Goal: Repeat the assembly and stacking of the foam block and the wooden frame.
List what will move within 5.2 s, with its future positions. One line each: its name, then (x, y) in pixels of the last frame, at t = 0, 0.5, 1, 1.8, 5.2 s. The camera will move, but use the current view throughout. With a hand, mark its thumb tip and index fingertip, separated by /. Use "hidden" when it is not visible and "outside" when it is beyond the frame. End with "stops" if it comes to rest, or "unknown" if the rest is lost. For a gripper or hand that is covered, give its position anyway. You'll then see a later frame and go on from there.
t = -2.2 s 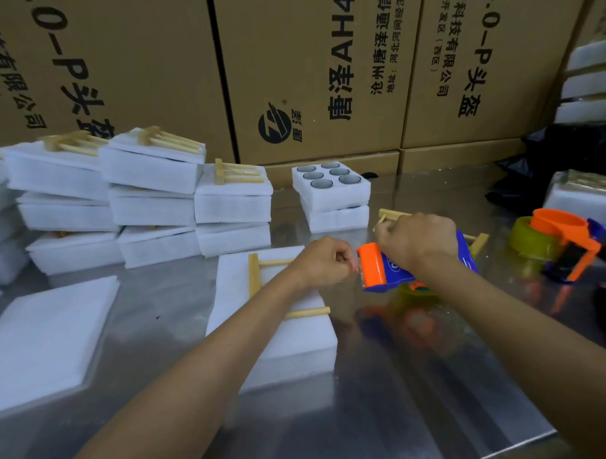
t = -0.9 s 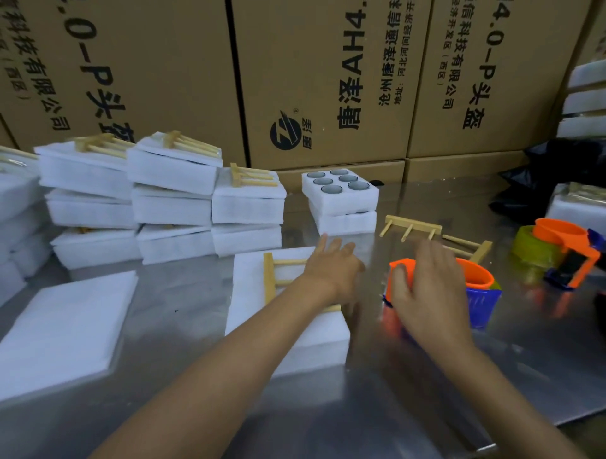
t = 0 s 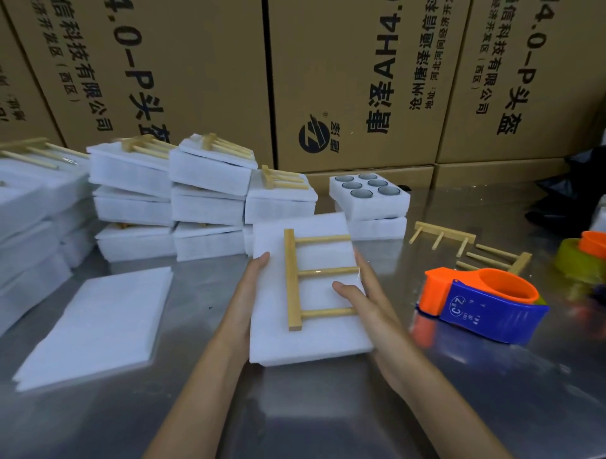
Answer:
foam block with taped wooden frame: (307, 289) (283, 253) (314, 157) (293, 167) (293, 167)
foam block holding six cups: (369, 195) (369, 195) (369, 195) (367, 195) (311, 301)
thin white foam sheet: (99, 324) (99, 324) (99, 324) (99, 324) (254, 246)
left hand: (274, 256)/(294, 262) (211, 254)/(248, 254) (253, 262)/(271, 264) (261, 262)/(278, 262) (246, 244)/(268, 243)
right hand: (332, 284)/(346, 244) (315, 262)/(308, 256) (343, 146)/(343, 161) (357, 205)/(362, 189) (293, 241)/(283, 234)

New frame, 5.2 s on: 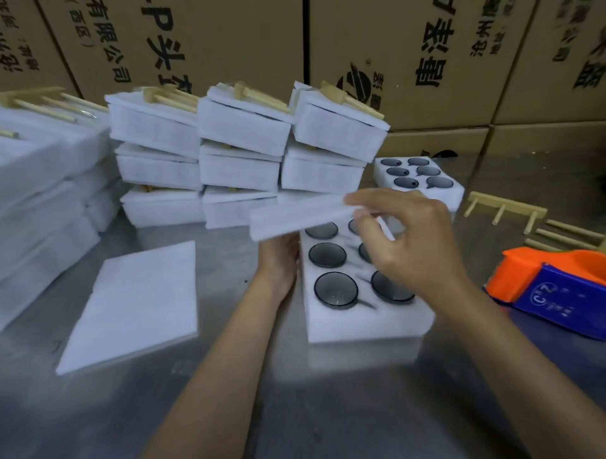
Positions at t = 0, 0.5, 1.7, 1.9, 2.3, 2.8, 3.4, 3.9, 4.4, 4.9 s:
orange and blue tape dispenser: (557, 289) (557, 289) (557, 289) (557, 289) (557, 289) (557, 289) (557, 289) (557, 289) (557, 289) (574, 294)
foam block holding six cups: (360, 279) (366, 311) (351, 310) (353, 311) (357, 308) (367, 307) (370, 304) (369, 311) (375, 319) (379, 323)
thin white foam sheet: (303, 215) (349, 264) (340, 265) (340, 267) (348, 264) (359, 266) (365, 265) (361, 270) (367, 278) (369, 278)
three-pronged wooden frame: (505, 209) (505, 209) (505, 209) (513, 205) (517, 191) (380, 204) (348, 249) (348, 249) (359, 258) (362, 261)
left hand: (288, 212)/(313, 211) (309, 228)/(321, 233) (305, 227)/(300, 216) (305, 226)/(301, 214) (308, 226)/(305, 216) (312, 225)/(308, 215) (310, 220)/(309, 213) (315, 218)/(320, 227) (319, 222)/(328, 227) (315, 227)/(331, 235)
right hand: (359, 210)/(344, 201) (408, 250)/(408, 273) (525, 227)/(527, 221) (518, 237)/(525, 236) (540, 168)/(545, 170) (391, 165)/(382, 163) (380, 204)/(374, 199) (383, 236)/(378, 234) (391, 234)/(390, 240) (568, 251)/(576, 256)

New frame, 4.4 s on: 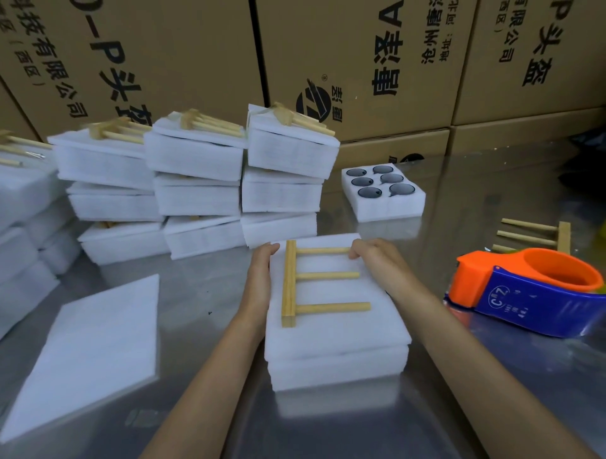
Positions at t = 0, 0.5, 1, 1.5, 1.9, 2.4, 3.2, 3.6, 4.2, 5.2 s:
orange and blue tape dispenser: (526, 290) (530, 293) (527, 285) (487, 210) (347, 195) (364, 228) (406, 210) (441, 217) (483, 261) (477, 265)
left hand: (278, 244)/(289, 248) (271, 251)/(291, 256) (274, 249)/(290, 252) (288, 219)/(291, 194) (298, 199)/(306, 183) (305, 177)/(318, 176) (286, 182)/(298, 180) (185, 200)/(200, 199) (225, 298)/(223, 285) (387, 246)/(379, 253)
right hand: (349, 250)/(349, 255) (513, 253)/(523, 256) (527, 244)/(542, 255) (538, 126)/(517, 183) (364, 106)/(379, 163) (356, 150)/(354, 183) (347, 125)/(361, 182) (373, 154)/(402, 193) (422, 214)/(472, 235) (427, 221)/(463, 236)

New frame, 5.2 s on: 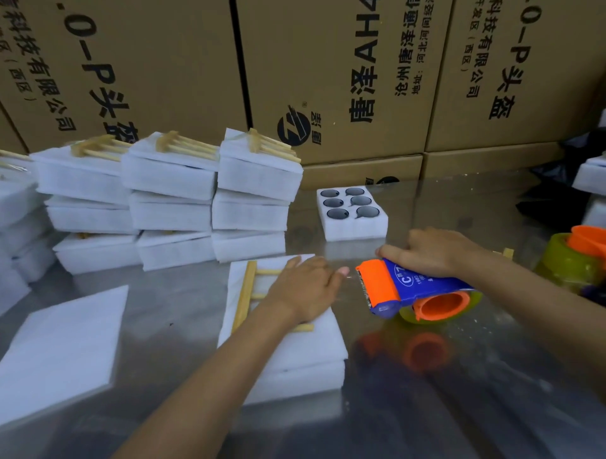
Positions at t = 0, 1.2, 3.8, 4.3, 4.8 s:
orange and blue tape dispenser: (417, 289) (434, 292) (457, 299) stops
foam block holding six cups: (289, 358) (289, 358) (248, 317) (227, 334) (238, 331)
thin white foam sheet: (284, 320) (284, 320) (243, 282) (226, 297) (239, 296)
three-pronged wooden frame: (260, 298) (260, 298) (234, 264) (222, 282) (232, 281)
left hand: (339, 268)/(336, 273) (376, 273)/(376, 280) (198, 267)/(226, 269) (207, 276)/(214, 265) (189, 278)/(206, 285)
right hand: (375, 246)/(408, 262) (395, 243)/(422, 256) (298, 274)/(274, 282) (279, 282)/(281, 272) (338, 228)/(337, 211)

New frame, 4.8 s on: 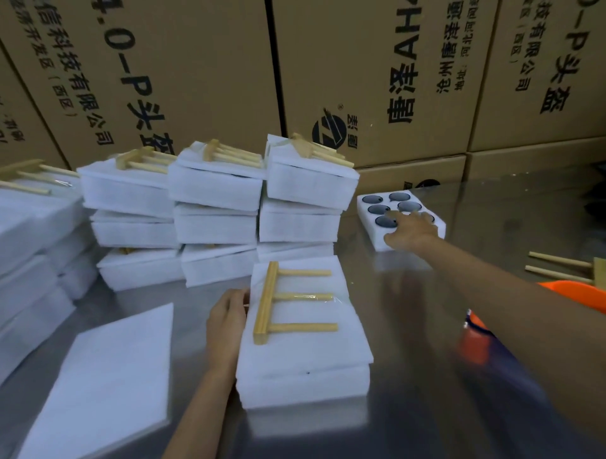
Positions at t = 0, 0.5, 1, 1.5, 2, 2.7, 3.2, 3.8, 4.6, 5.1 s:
foam block holding six cups: (303, 358) (303, 355) (303, 364) (223, 386) (207, 402) stops
foam block holding six cups: (400, 218) (407, 226) (400, 271) (358, 313) (355, 322) (360, 328) (361, 359) (359, 362) stops
thin white foam sheet: (302, 317) (302, 315) (301, 320) (226, 341) (211, 352) stops
thin white foam sheet: (102, 383) (102, 383) (102, 383) (102, 383) (103, 382) (102, 191) (351, 259) (359, 314) stops
three-pronged wooden frame: (289, 299) (288, 298) (285, 304) (224, 322) (206, 333) stops
left hand: (239, 295)/(257, 302) (242, 296)/(257, 298) (242, 295)/(253, 306) (233, 299)/(227, 279) (138, 334)/(86, 339) (86, 221)/(56, 197) (286, 228)/(279, 206) (308, 288)/(296, 258) (319, 298)/(320, 278) (325, 297)/(324, 281)
right hand: (392, 236)/(387, 217) (389, 256)/(390, 233) (371, 312)/(381, 288) (313, 369)/(328, 353) (327, 391)/(341, 365) (326, 391)/(339, 347) (368, 361)/(366, 340) (415, 330)/(415, 308) (414, 338)/(417, 311) (577, 254)/(571, 247)

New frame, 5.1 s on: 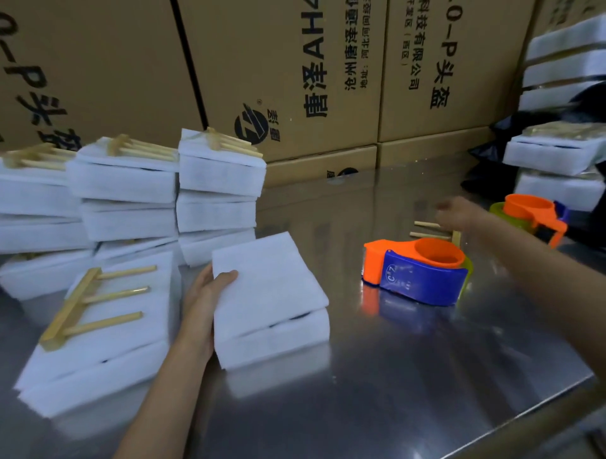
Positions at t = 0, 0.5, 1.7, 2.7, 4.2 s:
orange and blue tape dispenser: (417, 270) (417, 270) (417, 270) (416, 271) (334, 213)
foam block holding six cups: (272, 326) (274, 327) (286, 323) (281, 323) (269, 328)
three-pronged wooden frame: (438, 233) (392, 175) (254, 272) stops
left hand: (238, 273)/(238, 260) (238, 270)/(236, 257) (217, 270)/(219, 258) (232, 260)/(221, 251) (272, 212)/(281, 210)
right hand: (437, 218)/(436, 214) (397, 178)/(395, 173) (259, 256)/(278, 261) (387, 231)/(402, 231) (309, 151)/(324, 184)

